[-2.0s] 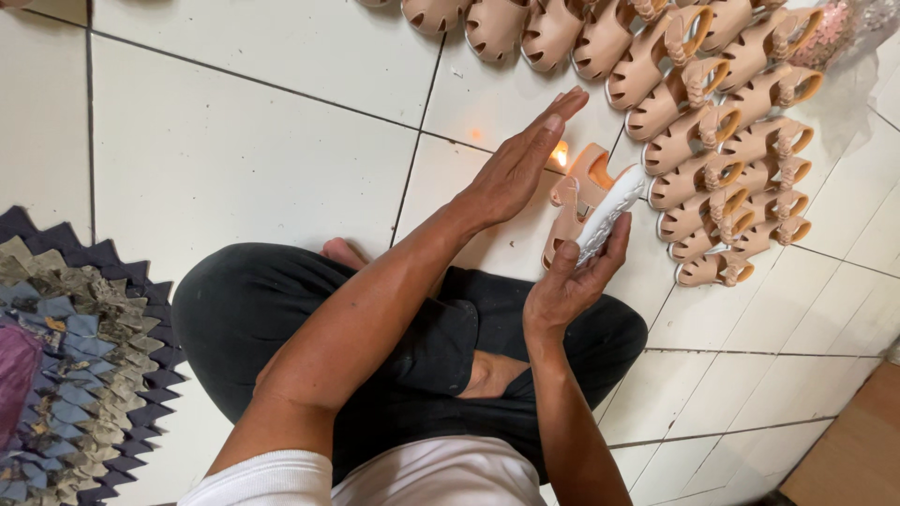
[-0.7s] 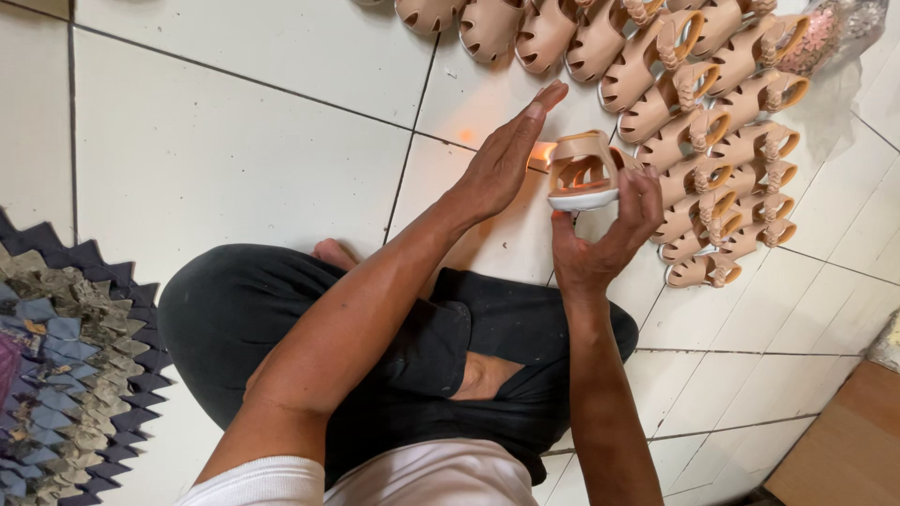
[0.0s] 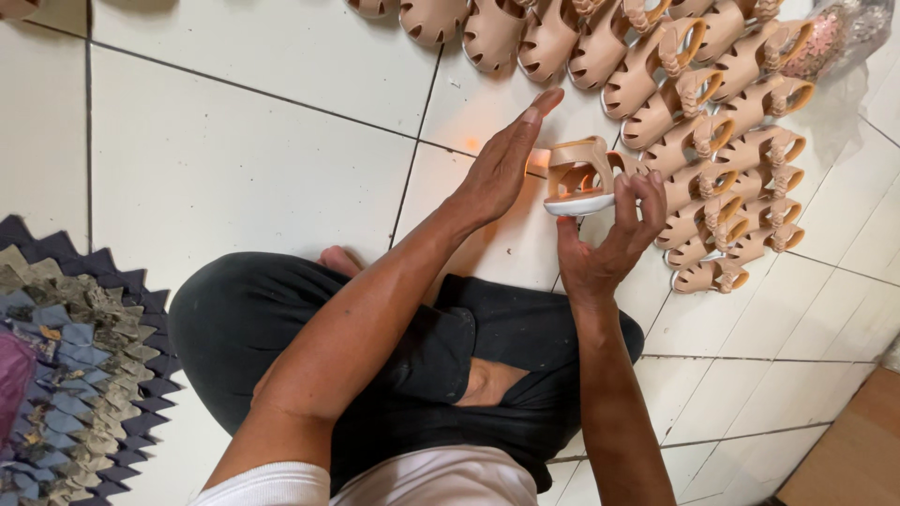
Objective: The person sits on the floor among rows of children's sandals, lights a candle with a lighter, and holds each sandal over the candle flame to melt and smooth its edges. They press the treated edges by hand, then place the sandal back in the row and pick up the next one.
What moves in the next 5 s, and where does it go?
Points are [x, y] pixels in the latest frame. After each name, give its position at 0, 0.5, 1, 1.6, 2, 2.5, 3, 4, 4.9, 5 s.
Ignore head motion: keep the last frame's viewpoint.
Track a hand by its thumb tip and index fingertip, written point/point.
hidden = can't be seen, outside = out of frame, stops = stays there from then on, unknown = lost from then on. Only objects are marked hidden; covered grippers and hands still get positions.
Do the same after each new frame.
beige child's sandal with white sole: [582, 177] [629, 193] [545, 328] [558, 418] [533, 392] [575, 448] [564, 413] [467, 331] [456, 381] [452, 345]
left hand: [531, 114]/[559, 95] [552, 129]/[555, 87] [553, 365]/[557, 296] [522, 435]/[559, 357] [541, 445]/[542, 330] outside/[581, 399] [566, 490]/[576, 372] [436, 283]/[514, 293] [457, 314]/[505, 351] [432, 291]/[480, 300]
right hand: [565, 198]/[622, 180] [574, 238]/[686, 202] [591, 346]/[595, 316] [615, 410]/[597, 407] [569, 397]/[566, 354] [562, 438]/[589, 406] [559, 393]/[569, 370] [586, 446]/[573, 375] [508, 383]/[495, 358] [506, 354]/[509, 300]

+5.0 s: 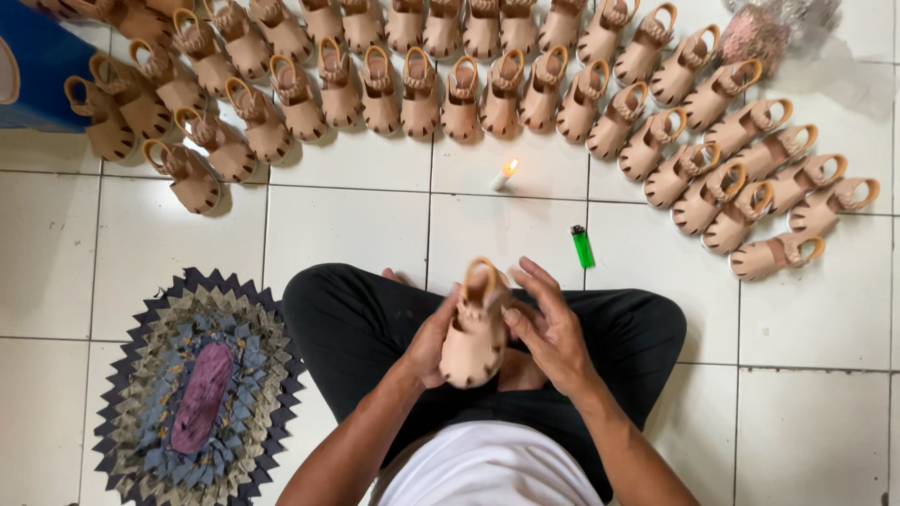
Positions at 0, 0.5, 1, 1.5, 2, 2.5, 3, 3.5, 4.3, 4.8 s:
beige child's sandal with white sole: [475, 326] [427, 103] hidden hidden hidden hidden hidden hidden hidden hidden
beige child's sandal with white sole: [775, 257] [775, 257] [775, 257] [775, 257] [751, 273] [538, 307] [578, 216] [553, 194] [560, 197] [548, 187]
left hand: [454, 288]/[501, 297] [388, 268]/[441, 262] [398, 272]/[448, 272] [390, 280]/[428, 283] [486, 300]/[495, 299] [511, 266]/[544, 273] [478, 176]/[487, 159] [495, 176]/[507, 155] [501, 173]/[516, 152] [498, 171]/[514, 149]
right hand: [508, 315]/[510, 281] [465, 117]/[459, 99] [515, 259]/[502, 248] [766, 271]/[822, 263] [752, 288]/[765, 279] [577, 306]/[573, 274] [584, 219]/[608, 187] [556, 193]/[583, 166] [563, 197]/[589, 170] [550, 194]/[581, 157]

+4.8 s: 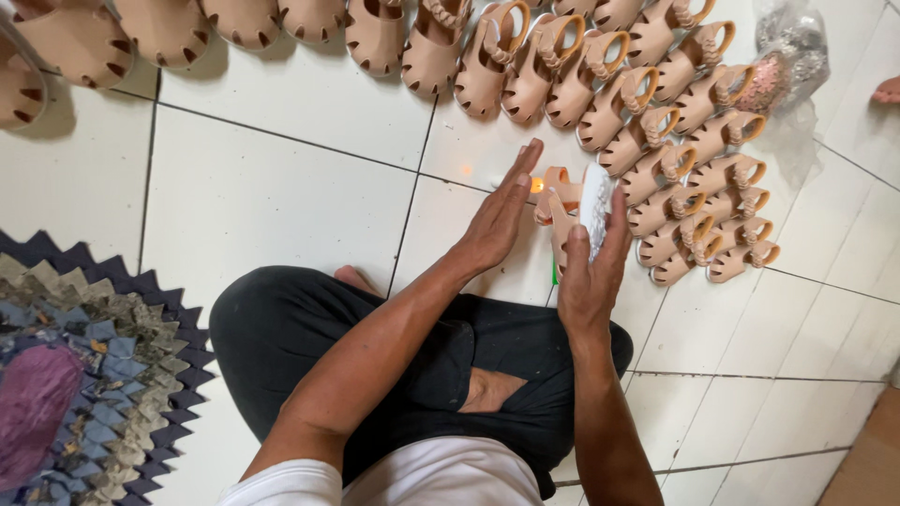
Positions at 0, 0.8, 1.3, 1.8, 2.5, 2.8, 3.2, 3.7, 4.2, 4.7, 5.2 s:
beige child's sandal with white sole: [572, 211] [589, 191] [600, 205] [582, 219] [542, 281] [541, 326] [543, 408] [571, 416] [583, 447] [568, 419] [545, 386]
left hand: [524, 175]/[537, 141] [519, 171]/[531, 142] [517, 169]/[530, 140] [514, 168]/[525, 140] [545, 308]/[538, 274] [545, 343]/[538, 299] [510, 348]/[561, 374] [565, 469]/[568, 361] outside/[590, 391] [569, 476]/[575, 374] [541, 404]/[544, 342]
right hand: [579, 227]/[620, 189] [574, 223]/[619, 182] [579, 225]/[642, 184] [601, 231]/[621, 191] [586, 305]/[612, 276] [574, 324]/[567, 319] [605, 421]/[582, 407] [583, 419]/[592, 381] [577, 440]/[585, 402] [565, 408]/[572, 385] [555, 372]/[555, 368]

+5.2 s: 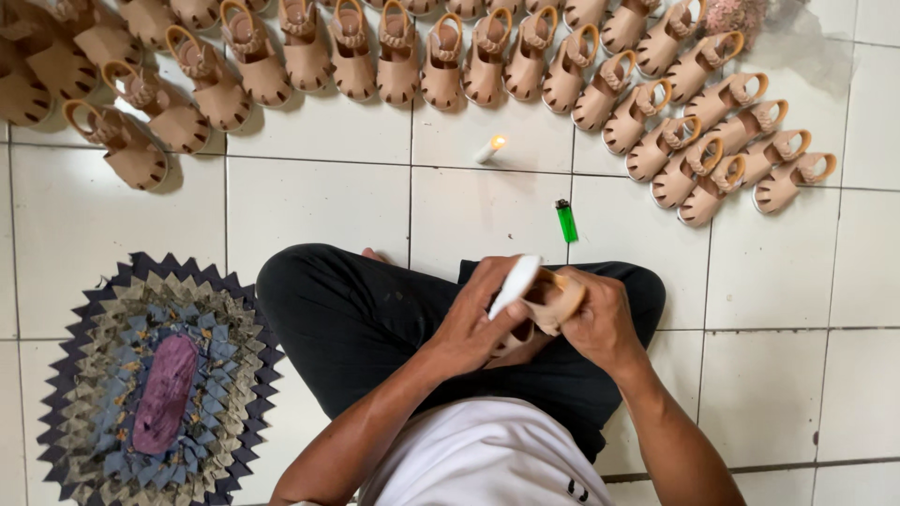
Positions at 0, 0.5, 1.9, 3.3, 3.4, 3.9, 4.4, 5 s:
beige child's sandal with white sole: [534, 302] [457, 297] outside hidden hidden hidden hidden hidden
beige child's sandal with white sole: [793, 181] [793, 181] [793, 181] [793, 181] [793, 181] [777, 213] [576, 281] [566, 188]
left hand: [520, 307]/[530, 267] [441, 261]/[497, 278] outside [414, 234]/[419, 246] [413, 235]/[413, 248] [436, 248]/[427, 249] [546, 292]/[539, 258] [547, 252]/[526, 203]
right hand: [547, 292]/[552, 293] [513, 334]/[509, 296] [520, 315]/[521, 290] [752, 201]/[805, 193] [745, 201]/[807, 188] [737, 236]/[778, 222] [636, 274]/[598, 251] [573, 219]/[572, 189]

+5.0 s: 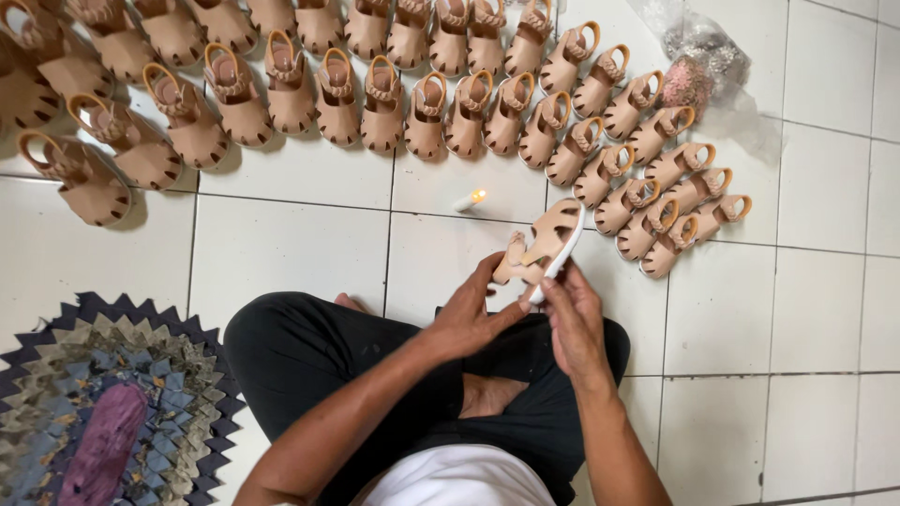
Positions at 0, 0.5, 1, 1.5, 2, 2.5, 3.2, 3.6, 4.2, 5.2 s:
beige child's sandal with white sole: [543, 249] [533, 176] [525, 175] [520, 177] [520, 179] [535, 232] [515, 196] [518, 196] [489, 291] [477, 388]
left hand: [524, 307]/[504, 257] [453, 197]/[454, 177] [460, 196]/[463, 176] [463, 196]/[467, 177] [457, 192]/[461, 172] [498, 226]/[513, 210] [510, 286]/[499, 293] [502, 281]/[495, 287] [483, 291]/[487, 252] [436, 313]/[511, 338]
right hand: [549, 278]/[547, 247] [542, 199]/[567, 173] [534, 199]/[560, 172] [530, 203]/[555, 175] [530, 204]/[554, 175] [599, 236]/[551, 222] [527, 202]/[532, 188] [528, 205]/[539, 187] [504, 295]/[515, 280] [550, 338]/[533, 305]

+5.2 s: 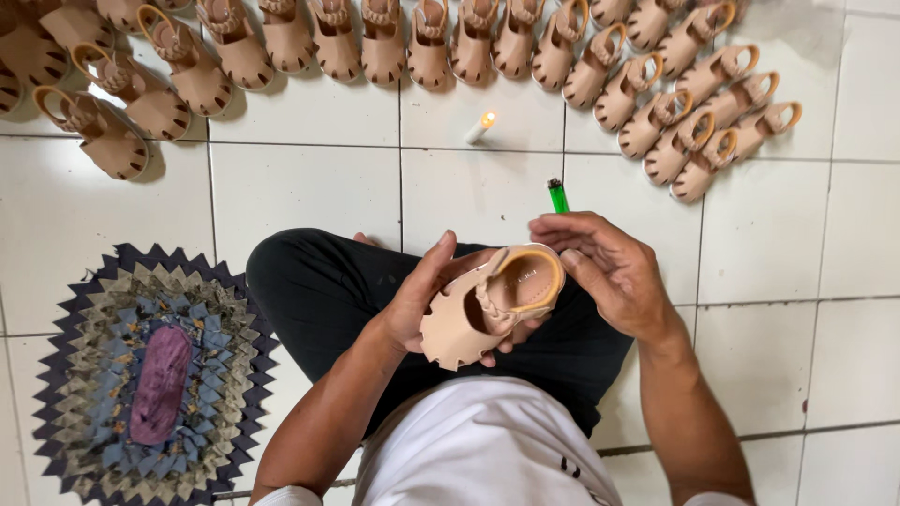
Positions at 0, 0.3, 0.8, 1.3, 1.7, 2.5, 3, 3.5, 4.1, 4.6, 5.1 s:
beige child's sandal with white sole: [489, 304] [483, 320] [492, 329] [500, 358] [490, 361] [498, 287] [496, 258] [489, 256] [475, 263] [461, 267] [393, 80]
left hand: [445, 233]/[526, 258] [459, 272]/[524, 275] [454, 251]/[536, 289] [475, 281]/[538, 319] [473, 282]/[535, 323] [474, 266]/[489, 242] [491, 280]/[466, 214] [475, 247]/[468, 208] [442, 229]/[492, 232] [432, 275]/[438, 210] [329, 242]/[355, 189]
right hand: [565, 252]/[546, 219] [532, 284]/[511, 244] [522, 319]/[505, 266] [528, 346]/[519, 301] [526, 335]/[518, 304] [575, 231]/[576, 201] [519, 253]/[513, 243] [484, 257]/[482, 235] [520, 269]/[505, 217] [516, 278]/[485, 254] [446, 74]/[406, 78]

